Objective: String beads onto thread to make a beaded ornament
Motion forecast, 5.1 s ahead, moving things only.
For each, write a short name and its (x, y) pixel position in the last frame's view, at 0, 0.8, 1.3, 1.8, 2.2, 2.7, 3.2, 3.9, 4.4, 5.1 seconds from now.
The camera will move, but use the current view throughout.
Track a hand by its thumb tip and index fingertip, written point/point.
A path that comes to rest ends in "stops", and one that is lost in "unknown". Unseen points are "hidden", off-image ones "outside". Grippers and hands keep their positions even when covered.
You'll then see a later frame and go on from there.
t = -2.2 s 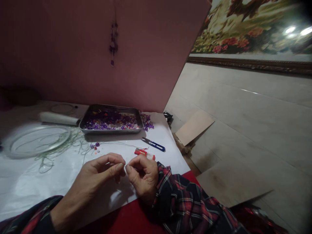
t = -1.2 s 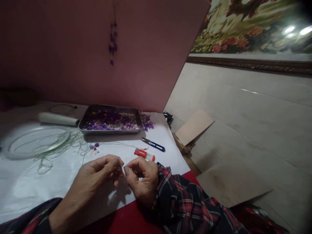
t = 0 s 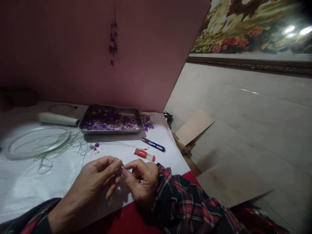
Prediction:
clear flower bead: (120, 169) (117, 162) (119, 162) (119, 163) stops
left hand: (125, 160)/(123, 169) (122, 161)/(120, 155) (121, 165)/(119, 157) (122, 166)/(120, 157) (120, 164)/(121, 158) (121, 163)/(122, 158) (123, 164)/(122, 159) (124, 163)/(123, 160) (124, 165)/(124, 161) (122, 162)/(121, 160)
right hand: (124, 168)/(125, 173) (129, 167)/(130, 177) (133, 168)/(131, 178) (130, 170)/(130, 179) (132, 171)/(130, 178) (130, 171)/(130, 181) (129, 171)/(128, 182) (128, 170)/(128, 178) (126, 169)/(127, 177) (127, 168)/(127, 175)

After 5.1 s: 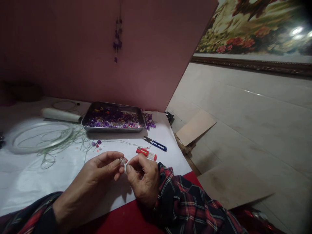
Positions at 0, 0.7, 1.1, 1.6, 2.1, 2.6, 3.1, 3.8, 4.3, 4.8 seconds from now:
white beaded thread: (125, 170) (126, 167) (128, 170) (125, 169) (125, 175) (126, 171) (130, 170) (129, 170) (124, 176) (113, 157)
clear flower bead: (122, 162) (124, 163) (125, 164) (124, 167) (125, 168) (127, 166) (129, 163) (129, 162) (115, 171) hidden
left hand: (125, 160)/(123, 157) (127, 162)/(123, 156) (128, 164)/(124, 158) (126, 161)/(126, 165) (121, 158)/(124, 163) (119, 168)/(119, 177) (128, 182)/(130, 195) (124, 179)/(126, 189) (116, 155)/(115, 160) (112, 148)/(117, 154)
right hand: (129, 166)/(129, 173) (128, 167)/(128, 171) (126, 171)/(125, 167) (127, 171)/(126, 168) (127, 172)/(127, 169) (129, 170)/(128, 166) (130, 168)/(132, 162) (130, 167)/(132, 163) (131, 159)/(124, 153) (111, 157)/(117, 158)

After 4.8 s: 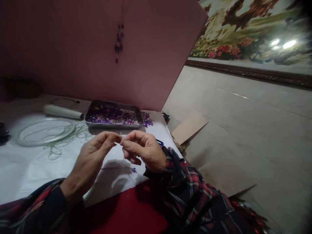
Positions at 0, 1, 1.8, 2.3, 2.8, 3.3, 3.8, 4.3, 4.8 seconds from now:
white beaded thread: (120, 144) (138, 161) (117, 162) (116, 160) (115, 160) (117, 167) (118, 166) (120, 160) (119, 162)
purple bead: (96, 138) (96, 138) (96, 138) (96, 138) (96, 138) (96, 137) (91, 130) (111, 150) (114, 154)
left hand: (119, 138)/(122, 144) (125, 162)/(125, 160) (119, 159)/(117, 153) (116, 157)/(115, 163) (112, 150)/(110, 160) (99, 137)/(100, 140) (92, 133)/(91, 132) (115, 147)/(114, 150) (117, 152)/(117, 152)
right hand: (122, 141)/(124, 145) (145, 122)/(145, 125) (121, 159)/(116, 162) (117, 160)/(116, 163) (117, 162)/(114, 162) (120, 160)/(116, 160) (121, 158)/(118, 159) (123, 151)/(123, 156) (121, 157)/(122, 163)

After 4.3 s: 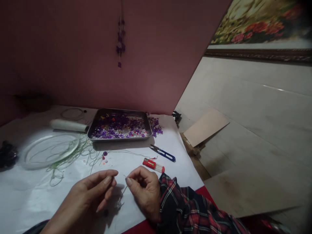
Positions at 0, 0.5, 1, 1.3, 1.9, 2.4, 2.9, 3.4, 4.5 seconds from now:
white beaded thread: (123, 192) (121, 196) (121, 197) (121, 197) (121, 198) (122, 195) (122, 193) (123, 193) (122, 189)
purple bead: (113, 177) (115, 186) (116, 186) (116, 186) (115, 187) (118, 187) hidden hidden hidden
left hand: (117, 175)/(118, 173) (118, 185)/(119, 182) (118, 186)/(119, 181) (119, 186)/(118, 182) (119, 188)/(119, 182) (120, 184)/(120, 185) (122, 186)/(121, 186) (124, 188)/(122, 188) (122, 191)/(121, 197)
right hand: (127, 180)/(127, 185) (124, 190)/(125, 197) (124, 193)/(125, 200) (124, 193)/(125, 201) (124, 194)/(125, 202) (125, 191)/(125, 198) (124, 190)/(125, 198) (125, 188)/(125, 195) (123, 184)/(120, 195)

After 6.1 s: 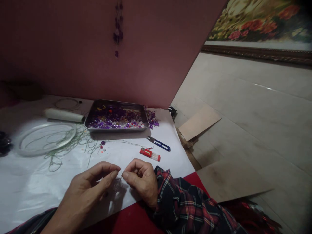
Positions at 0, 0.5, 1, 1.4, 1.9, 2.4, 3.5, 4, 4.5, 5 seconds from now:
right hand: (123, 175)/(126, 178) (121, 176)/(125, 179) (121, 175)/(124, 177) (123, 174)/(125, 177) (123, 174)/(126, 176) (122, 174)/(124, 176) (123, 176)/(124, 183) stops

